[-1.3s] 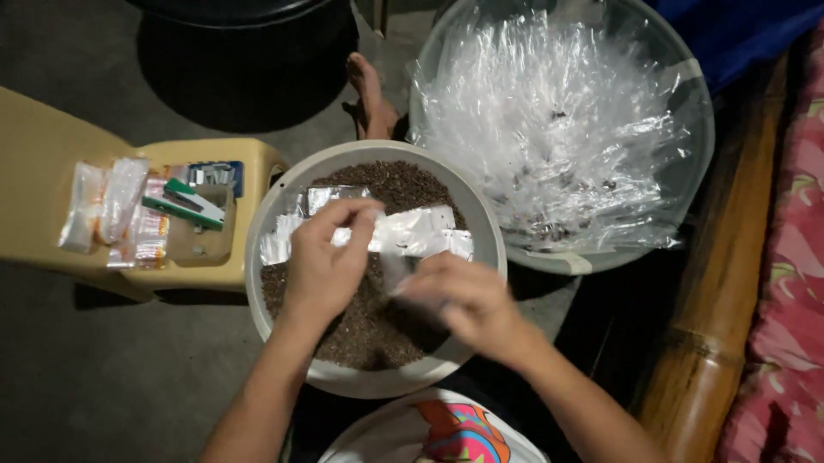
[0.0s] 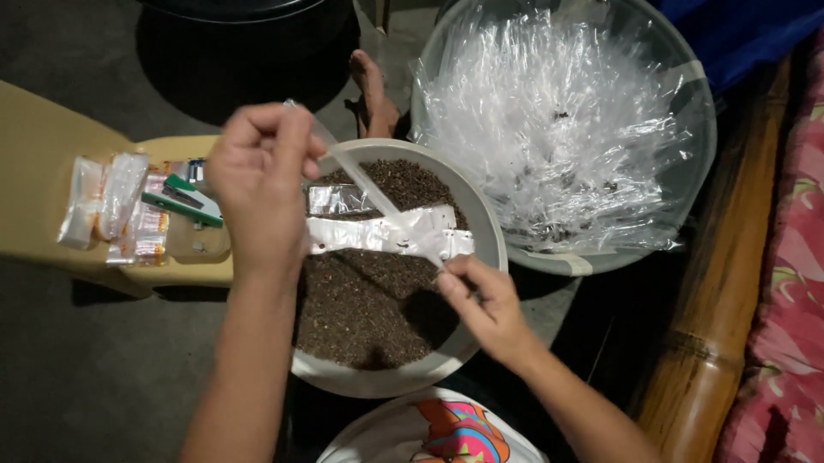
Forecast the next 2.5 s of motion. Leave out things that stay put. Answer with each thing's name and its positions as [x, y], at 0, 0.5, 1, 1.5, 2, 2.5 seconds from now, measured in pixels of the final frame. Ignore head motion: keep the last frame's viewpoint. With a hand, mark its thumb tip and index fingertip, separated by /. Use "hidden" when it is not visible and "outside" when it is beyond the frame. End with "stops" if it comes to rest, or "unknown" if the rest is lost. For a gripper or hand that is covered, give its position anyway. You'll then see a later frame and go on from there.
narrow clear plastic bag: [367, 188] [545, 195] hidden hidden hidden hidden
narrow clear plastic bag: hidden [452, 249] [416, 222] [397, 215] [397, 240] [374, 260]
small blue scoop: hidden [559, 200] [502, 215] [409, 240] [416, 250] hidden
left hand: [303, 106]/[309, 118] [453, 260]/[459, 256] [437, 233]/[453, 218] [378, 231]/[352, 174] [389, 237]/[400, 222] [386, 279]/[318, 242]
right hand: [440, 280]/[438, 286] [542, 203]/[557, 193] [420, 249]/[408, 241] [407, 234]/[398, 236] [412, 249]/[406, 195] [405, 279]/[397, 291]

